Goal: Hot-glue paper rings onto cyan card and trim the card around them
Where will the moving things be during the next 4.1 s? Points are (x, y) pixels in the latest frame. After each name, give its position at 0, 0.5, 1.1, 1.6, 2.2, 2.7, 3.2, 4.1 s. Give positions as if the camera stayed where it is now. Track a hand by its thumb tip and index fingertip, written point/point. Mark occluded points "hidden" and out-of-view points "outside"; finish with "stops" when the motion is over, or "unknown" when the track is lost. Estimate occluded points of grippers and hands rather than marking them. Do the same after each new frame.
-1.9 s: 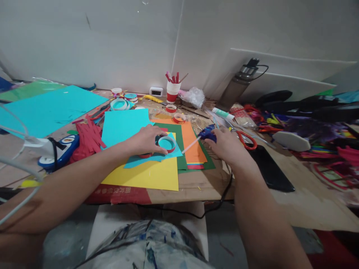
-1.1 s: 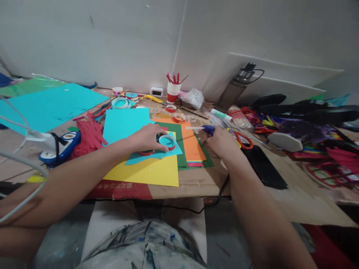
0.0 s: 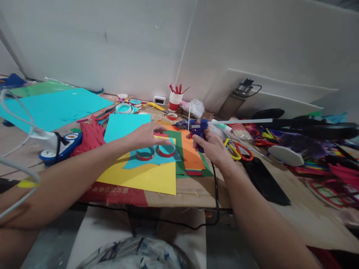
blue hot glue gun: (197, 128) (191, 131) (198, 126) (197, 127) (203, 125) (213, 115) (206, 122) (198, 141)
left hand: (170, 143)/(168, 133) (186, 117)/(180, 121) (188, 119)/(181, 115) (190, 130)/(185, 135) (204, 207)/(198, 198) (167, 152)/(171, 139) (167, 157)/(170, 139) (166, 157)/(170, 139)
right hand: (192, 135)/(190, 136) (186, 140)/(186, 139) (191, 134)/(190, 133) (190, 135)/(189, 134) (195, 131)/(193, 132) (203, 120)/(201, 122) (199, 129)/(198, 128) (228, 143)/(222, 140)

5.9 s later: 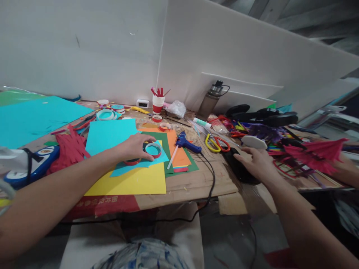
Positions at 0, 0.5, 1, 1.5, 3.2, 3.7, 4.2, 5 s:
right hand: (234, 151)/(239, 150) (214, 143)/(222, 141) (206, 140)/(212, 141) (244, 152)/(244, 152) unknown

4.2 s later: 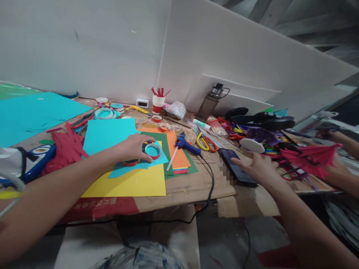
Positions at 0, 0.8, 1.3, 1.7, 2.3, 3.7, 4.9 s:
blue hot glue gun: (183, 142) (182, 143) (195, 115) (188, 119) (190, 120) (180, 138) (178, 141)

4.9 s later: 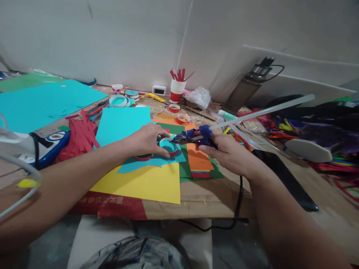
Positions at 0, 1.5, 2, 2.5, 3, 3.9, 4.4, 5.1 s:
blue hot glue gun: (199, 136) (191, 140) (186, 138) (188, 139) (188, 138) (189, 139) (188, 139) (183, 139)
right hand: (197, 144)/(202, 148) (191, 147)/(194, 150) (187, 147)/(189, 150) (190, 147)/(193, 150) (189, 146)/(191, 149) (191, 146)/(193, 149) (192, 147)/(193, 148) (187, 146)/(190, 148)

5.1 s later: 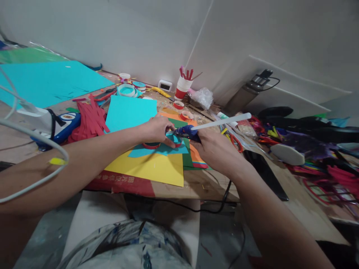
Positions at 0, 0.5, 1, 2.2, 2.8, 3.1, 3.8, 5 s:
blue hot glue gun: (188, 132) (189, 132) (190, 133) (192, 134) stops

